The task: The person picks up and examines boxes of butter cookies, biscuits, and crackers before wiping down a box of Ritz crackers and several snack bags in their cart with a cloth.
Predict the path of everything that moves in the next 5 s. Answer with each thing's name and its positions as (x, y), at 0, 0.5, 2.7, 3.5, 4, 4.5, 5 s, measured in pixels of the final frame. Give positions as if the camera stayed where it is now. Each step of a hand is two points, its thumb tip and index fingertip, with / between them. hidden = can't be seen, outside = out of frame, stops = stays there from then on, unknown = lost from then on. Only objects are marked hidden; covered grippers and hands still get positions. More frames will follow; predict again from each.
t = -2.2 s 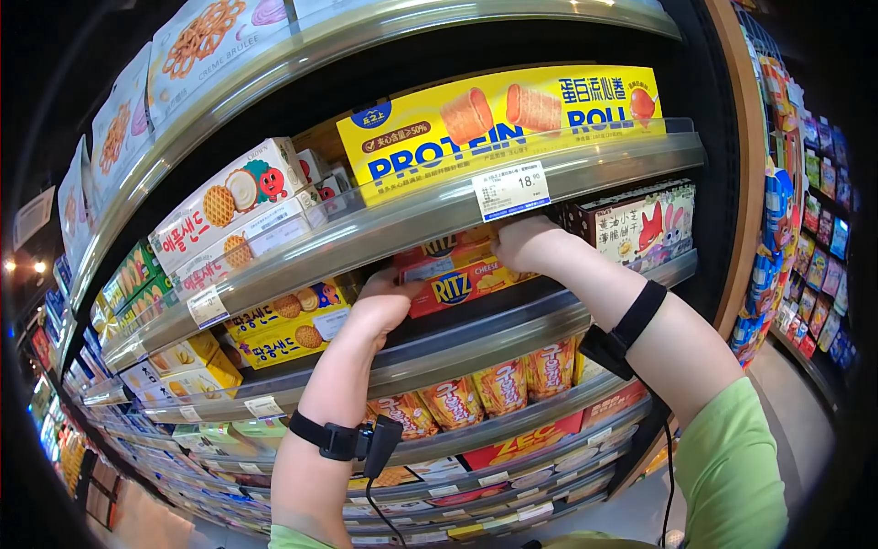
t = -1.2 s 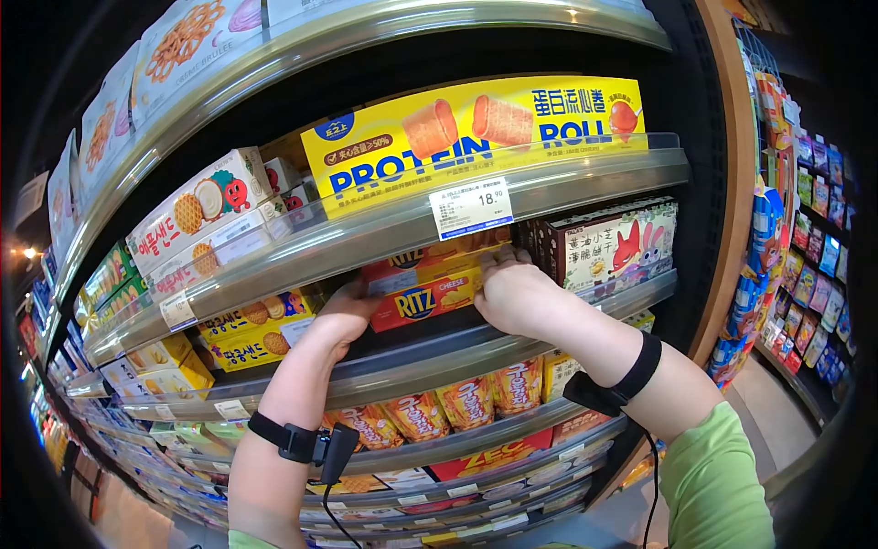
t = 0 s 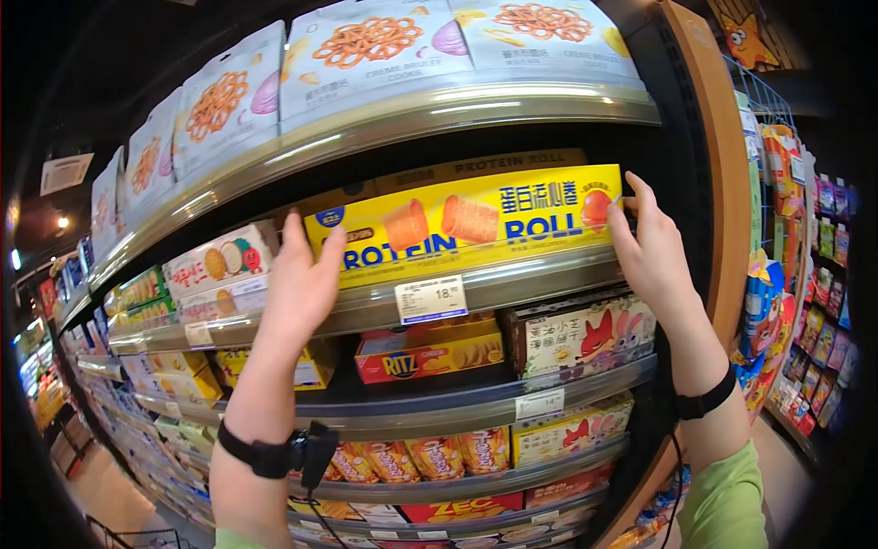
left hand: (333, 232)/(292, 210) (324, 248)/(287, 222) unknown
right hand: (615, 208)/(630, 181) (618, 196)/(624, 181) outside outside unknown

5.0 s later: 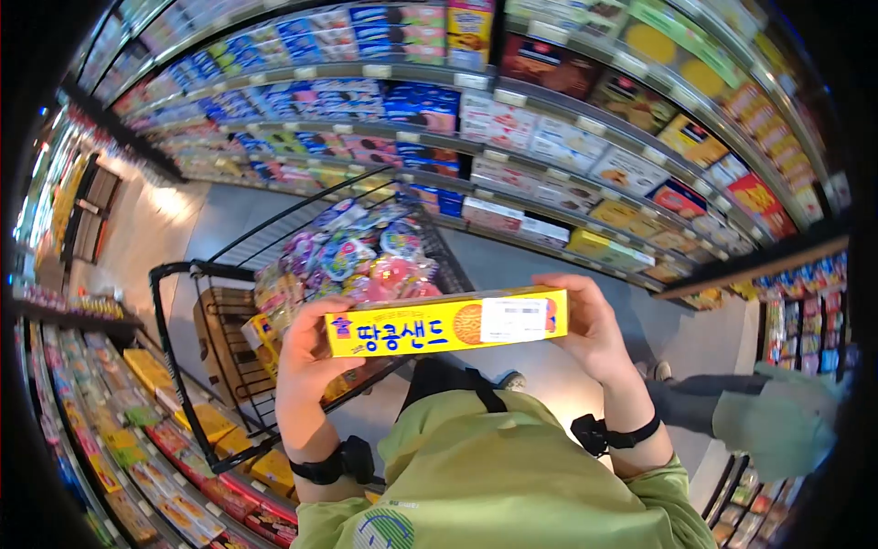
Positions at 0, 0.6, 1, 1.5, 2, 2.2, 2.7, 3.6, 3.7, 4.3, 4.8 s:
yellow peanut sandwich biscuit box: (447, 324) (585, 369) (642, 371) (662, 361) (685, 362) (694, 357) (720, 297) (763, 172) (763, 164) (785, 89) (780, 72)
left hand: (365, 367)/(342, 308) (516, 342)/(524, 354) (610, 344)/(616, 375) (642, 353)/(637, 367) (679, 329)/(662, 370) (694, 317)/(677, 361) (720, 249)/(712, 282) (762, 166)/(744, 133) (760, 161)/(743, 129) (789, 83)/(779, 60) (773, 62)/(774, 41)
right hand: (545, 335)/(547, 284) (691, 330)/(652, 353) (710, 340)/(685, 374) (733, 346)/(699, 370) (743, 344)/(714, 366) (747, 340)/(718, 359) (762, 301)/(740, 316) (802, 192)/(795, 174) (802, 186)/(797, 166) (823, 133)/(821, 116) unknown

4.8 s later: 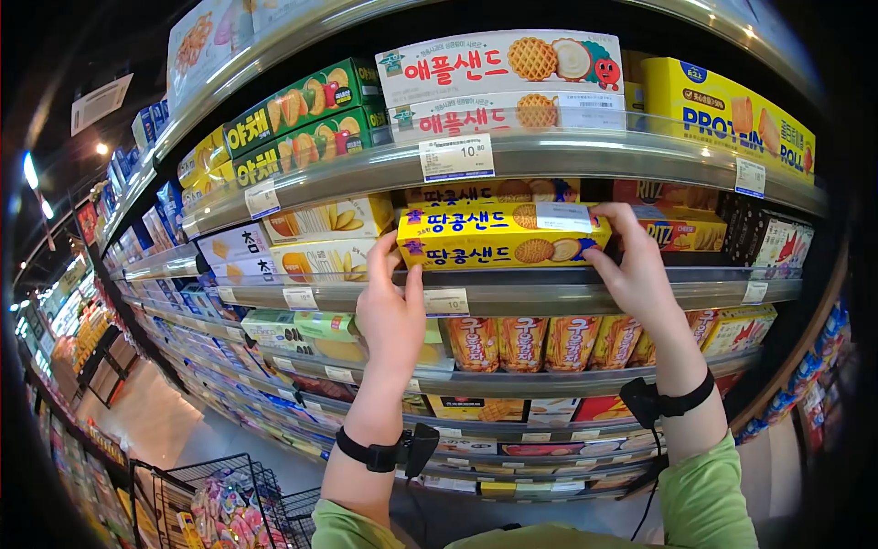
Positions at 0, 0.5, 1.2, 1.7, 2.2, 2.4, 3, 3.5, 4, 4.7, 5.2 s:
yellow peanut sandwich biscuit box: (502, 237) (492, 255) stops
yellow peanut sandwich biscuit box: (192, 536) (192, 536) (192, 536) (192, 536) (192, 536) (192, 536) (192, 536) (190, 534) (173, 520) (183, 535) outside
left hand: (413, 273)/(387, 236) (455, 288)/(422, 253) (453, 291)/(410, 249) (422, 526)/(419, 513) outside outside outside outside/(183, 546) (166, 539)/(152, 525) (157, 534)/(159, 523) outside/(218, 539)
right hand: (591, 252)/(600, 213) (587, 255)/(580, 231) (594, 255)/(586, 226) (509, 456)/(501, 450) outside outside outside (180, 516)/(182, 508) (167, 498)/(174, 493) (187, 534)/(198, 524) outside

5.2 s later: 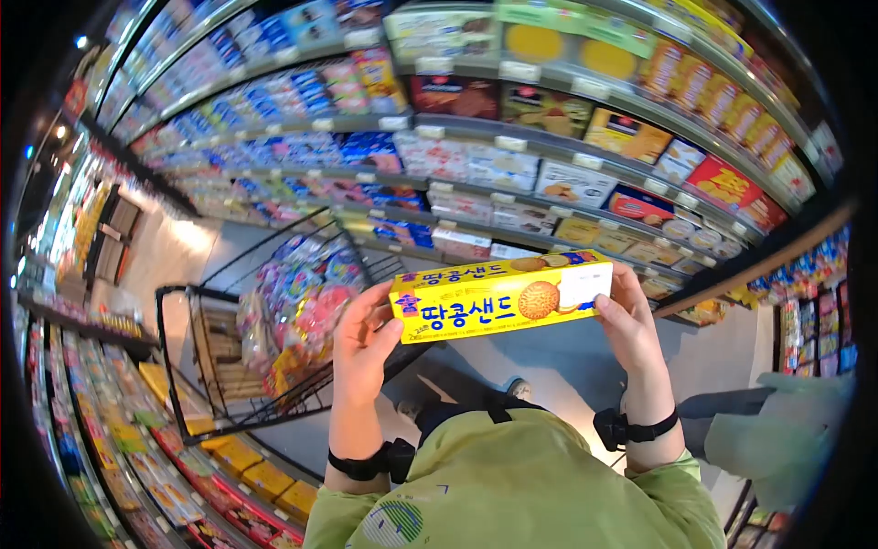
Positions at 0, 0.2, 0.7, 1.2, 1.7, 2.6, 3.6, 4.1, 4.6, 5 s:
yellow peanut sandwich biscuit box: (501, 296) (599, 265) (672, 171) (727, 74) (720, 4) (714, 2) (715, 3) hidden hidden hidden
left hand: (398, 326)/(385, 284) (508, 276)/(500, 240) (602, 160)/(592, 129) (663, 53)/(658, 21) outside (682, 10)/outside (685, 12)/outside (629, 205)/(629, 198) (403, 415)/(395, 413) (311, 430)/(309, 429)
right hand: (599, 299)/(595, 263) (676, 277)/(674, 248) (729, 199)/(728, 181) (765, 123)/(778, 107) (757, 50)/(765, 36) (753, 41)/(755, 38) (759, 50)/(760, 45) (683, 151)/(680, 149) (453, 328)/(441, 332) (314, 364)/(313, 362)

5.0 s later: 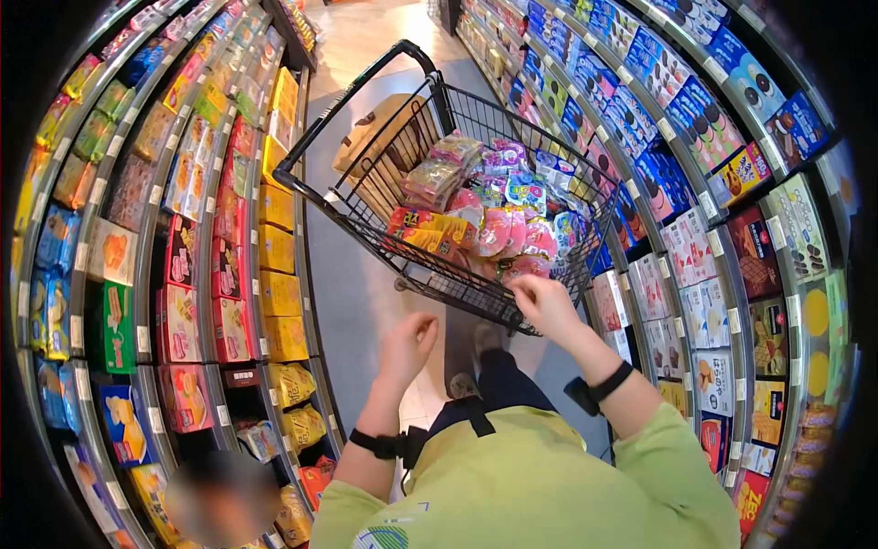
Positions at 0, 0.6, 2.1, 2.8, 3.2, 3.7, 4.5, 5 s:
red and yellow Ritz cracker box: (432, 224) (439, 220) (482, 207) (541, 328) (567, 427) (621, 506) (723, 480) (743, 455)
left hand: (436, 325)/(433, 321) (411, 209)/(415, 193) (411, 148)/(434, 144) (484, 225)/(499, 235) (542, 344)/(530, 369) (589, 488)/(642, 458) (726, 449)/(759, 424) (752, 424)/(772, 404)
right hand: (517, 293)/(515, 287) (464, 237)/(467, 207) (557, 223)/(568, 221) (589, 412)/(609, 389) (625, 500)/(613, 479) outside/(655, 544) (711, 531)/(737, 520) (730, 506)/(756, 494)

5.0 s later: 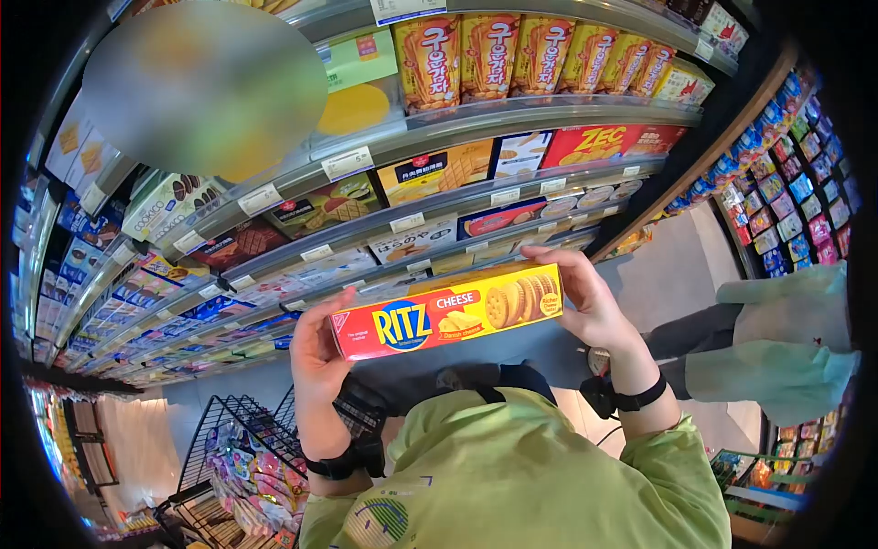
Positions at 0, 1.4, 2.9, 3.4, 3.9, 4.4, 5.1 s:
red and yellow Ritz cracker box: (447, 312) (635, 123) outside outside stops
left hand: (370, 349)/(338, 305) (622, 156)/(580, 99) outside outside outside outside (550, 320)/(524, 308)
right hand: (550, 311)/(539, 261) (700, 133)/(689, 85) (700, 20)/(694, 4) (705, 21)/(697, 3) outside outside/(668, 1) (640, 207)/(631, 204)

